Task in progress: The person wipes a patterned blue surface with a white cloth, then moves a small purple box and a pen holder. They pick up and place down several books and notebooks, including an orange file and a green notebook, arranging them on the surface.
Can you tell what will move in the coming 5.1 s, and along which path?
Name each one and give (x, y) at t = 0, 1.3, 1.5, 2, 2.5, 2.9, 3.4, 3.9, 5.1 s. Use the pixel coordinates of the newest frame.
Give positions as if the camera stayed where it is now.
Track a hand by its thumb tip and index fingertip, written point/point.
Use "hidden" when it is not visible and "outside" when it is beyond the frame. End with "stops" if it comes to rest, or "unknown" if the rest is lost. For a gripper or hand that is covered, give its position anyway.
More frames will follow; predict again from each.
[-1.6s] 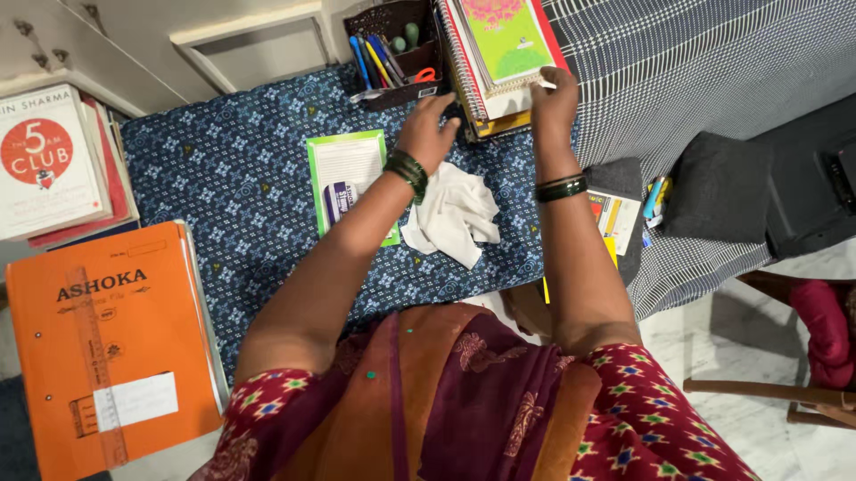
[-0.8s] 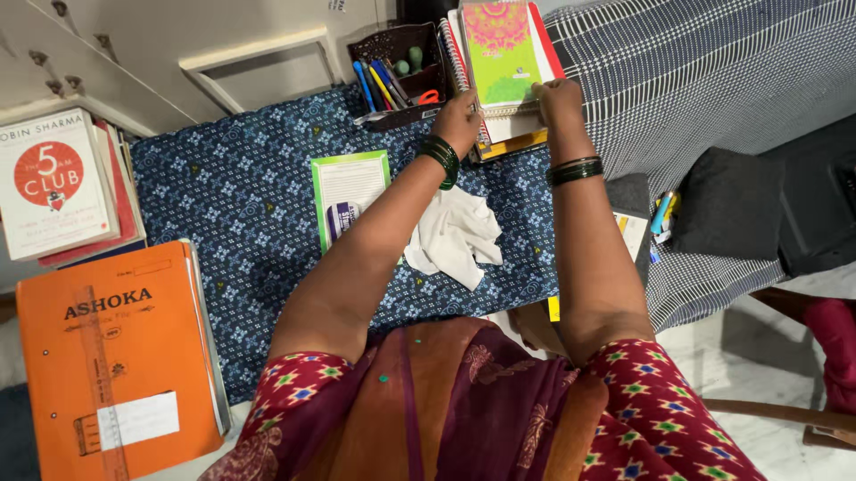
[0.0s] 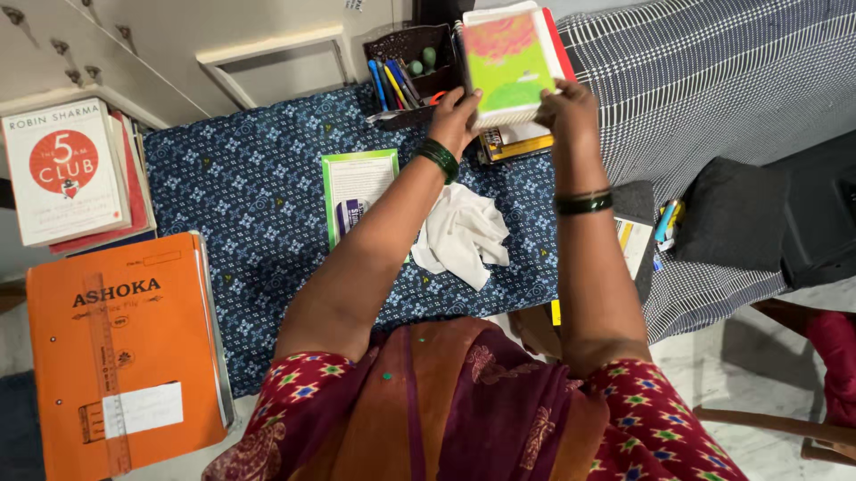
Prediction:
green and pink spiral notepad: (507, 64) (352, 222) (348, 234) (368, 219) (375, 208) (376, 203) (370, 203) (366, 201) (389, 209)
small white paper sheet: hidden (518, 86) (518, 86) (514, 81) (512, 81) (515, 80) (511, 80) (518, 72) (372, 181)
left hand: (477, 95)/(473, 88) (360, 226)/(342, 214) (366, 217)/(346, 205) (403, 206)/(392, 192) (418, 201)/(407, 190) (419, 202)/(408, 190) (419, 203)/(409, 191) (419, 203)/(410, 193) (371, 213)/(353, 183)
right hand: (544, 91)/(542, 82) (406, 213)/(403, 204) (421, 196)/(420, 186) (484, 123)/(519, 89) (484, 121)/(512, 92) (490, 117)/(511, 107) (496, 129)/(512, 101) (498, 116)/(505, 106) (399, 230)/(395, 218)

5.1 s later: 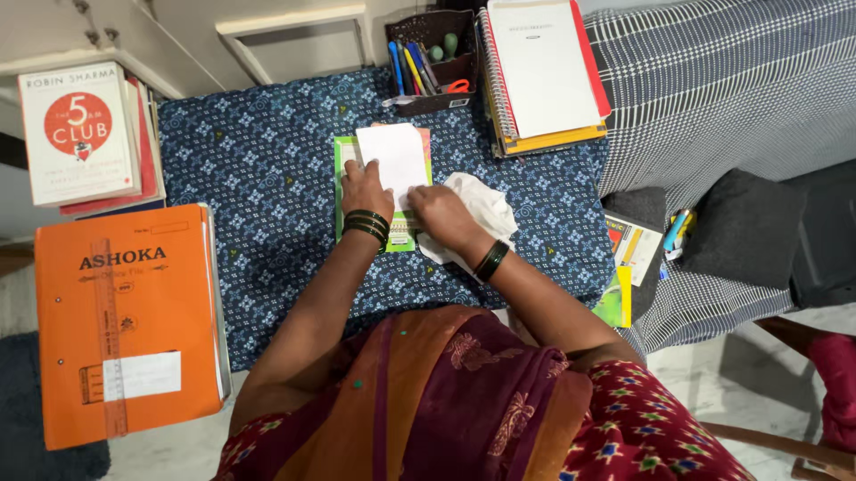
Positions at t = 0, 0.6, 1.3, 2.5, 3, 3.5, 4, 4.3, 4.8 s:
green and pink spiral notepad: (424, 167) (374, 239) stops
white conference pad: (543, 67) (543, 67) (545, 67) (527, 89) (499, 120) (494, 130) (395, 152) (324, 189) (219, 280)
left hand: (389, 192)/(374, 162) (417, 176)/(408, 162) (427, 177)/(422, 165) (473, 164)/(466, 157) (470, 174)/(474, 165) (449, 181)/(453, 169) (364, 208)/(364, 194) (292, 241)/(289, 226) (203, 326)/(193, 314)
right hand: (417, 209)/(413, 197) (514, 151)/(528, 112) (523, 134)/(529, 118) (525, 152)/(528, 159) (474, 205)/(473, 194) (527, 170)/(526, 164) (430, 197)/(432, 193) (363, 240)/(366, 236) (269, 295)/(271, 289)

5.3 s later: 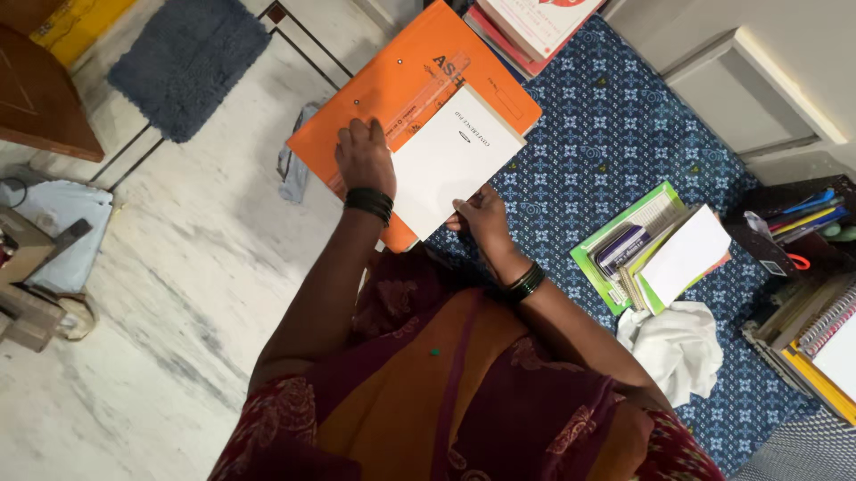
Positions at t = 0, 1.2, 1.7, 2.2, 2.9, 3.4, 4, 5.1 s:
white conference pad: (448, 163) (426, 156) (429, 155) (424, 152) (429, 162) (472, 152) (488, 134) (437, 144)
transparent plastic ruler: (412, 114) (393, 87) (395, 81) (380, 98) stops
left hand: (379, 147)/(372, 129) (366, 135)/(347, 117) (367, 136)/(354, 115) (410, 151)/(402, 130) (426, 166)/(419, 138) (461, 157)/(448, 151) (459, 164)/(454, 162) (359, 133)/(349, 115)
right hand: (457, 200)/(460, 192) (464, 167)/(500, 128) (467, 165)/(499, 136) (473, 174)/(492, 170) (491, 175)/(497, 179) (533, 186)/(532, 184) (485, 209)/(482, 207) (443, 206)/(448, 190)

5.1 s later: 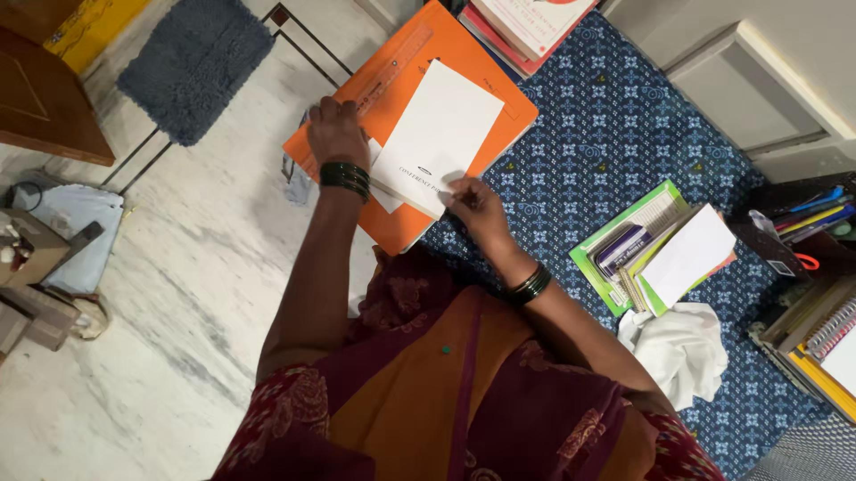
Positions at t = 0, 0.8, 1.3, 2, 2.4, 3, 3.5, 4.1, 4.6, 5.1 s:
white conference pad: (437, 138) (427, 135) (424, 133) (421, 132) (421, 132) (421, 132) (417, 119) (426, 117) (457, 149) (468, 151)
transparent plastic ruler: (376, 88) (391, 85) (387, 81) (410, 106) (407, 114) (409, 110) (406, 106) (413, 110) (450, 148) (457, 148)
left hand: (360, 127)/(350, 109) (360, 133)/(342, 114) (344, 125)/(331, 113) (371, 144)/(369, 144) (360, 151)/(354, 138) (366, 157)/(359, 136) (381, 161)/(356, 118) (382, 153)/(354, 105) (471, 137)/(464, 106) (621, 221)/(632, 197)
right hand: (443, 200)/(448, 184) (428, 216)/(449, 168) (421, 212)/(421, 172) (410, 195)/(401, 163) (414, 192)/(413, 157) (431, 183)/(448, 147) (453, 145)/(482, 112) (471, 138)/(496, 100) (558, 178)/(586, 147) (664, 239)/(698, 226)

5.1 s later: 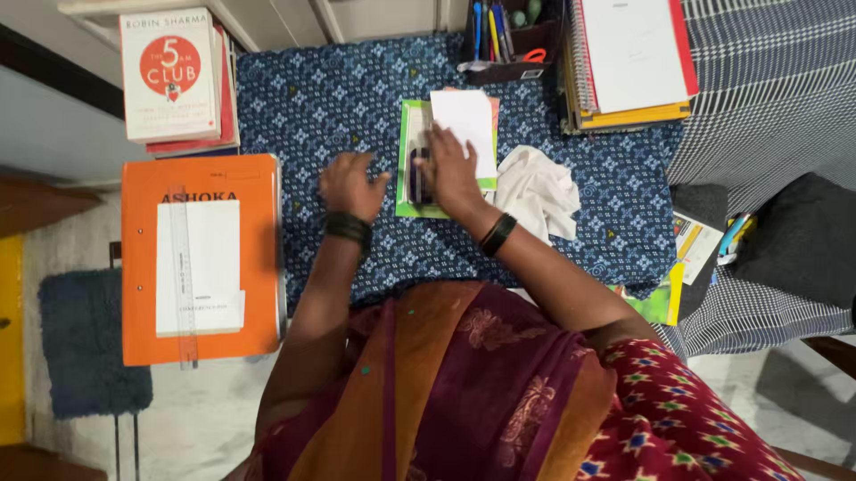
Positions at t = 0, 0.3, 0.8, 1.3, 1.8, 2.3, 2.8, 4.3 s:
green and pink spiral notepad: (487, 180) (457, 180) (454, 184) (451, 185) (454, 183) (462, 185) (479, 186) (480, 191)
lime green spiral notepad: (429, 178) (429, 178) hidden hidden hidden (436, 138) (442, 145) (435, 126)
small white paper sheet: (464, 131) (452, 136) (449, 137) (451, 136) (452, 134) (474, 138) (488, 140) (464, 140)
left hand: (386, 178)/(372, 158) (415, 175)/(409, 159) (431, 161)/(414, 130) (437, 162)/(420, 116) (431, 161)/(419, 128) (428, 154)/(420, 129) (428, 158)/(422, 132) (461, 181)/(460, 154)
right hand: (420, 161)/(431, 130) (465, 157)/(474, 140) (469, 159)/(479, 142) (467, 159)/(478, 146) (469, 152)/(477, 145) (491, 155)/(499, 145) (508, 155)/(510, 144) (584, 117)/(603, 91)

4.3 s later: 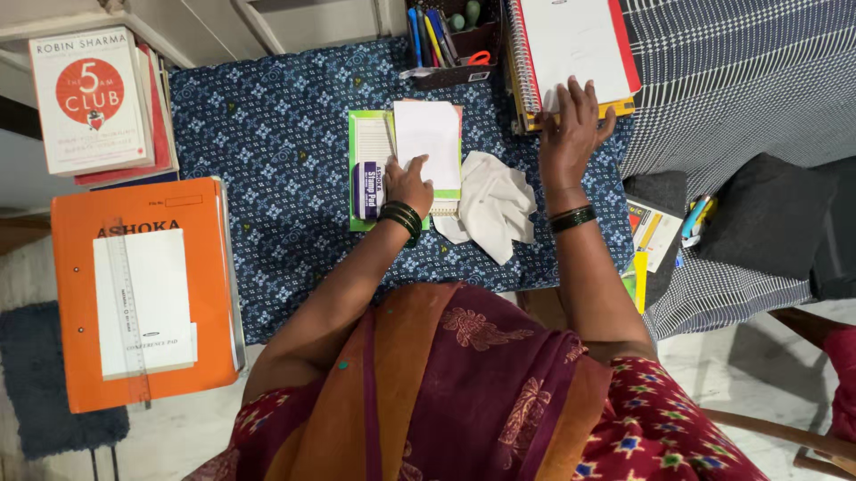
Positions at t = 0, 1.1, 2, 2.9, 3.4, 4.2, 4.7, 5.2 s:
small white paper sheet: (428, 143) (434, 145) (436, 143) (435, 146) (433, 148) (423, 123) stops
white conference pad: (575, 44) (578, 40) (576, 37) (591, 60) (589, 100) (498, 124) (423, 119) (372, 145)
left hand: (428, 184)/(425, 157) (436, 184)/(428, 162) (434, 183)/(428, 167) (431, 184)/(427, 171) (435, 177)/(430, 162) (445, 157)/(447, 144) (376, 149)/(380, 136) (339, 167)/(340, 161)
right hand: (544, 114)/(560, 88) (553, 108)/(556, 97) (569, 110)/(565, 104) (619, 126)/(638, 114) (631, 152)/(644, 132) (565, 87)/(566, 65) (443, 148)/(438, 132) (395, 160)/(395, 147)

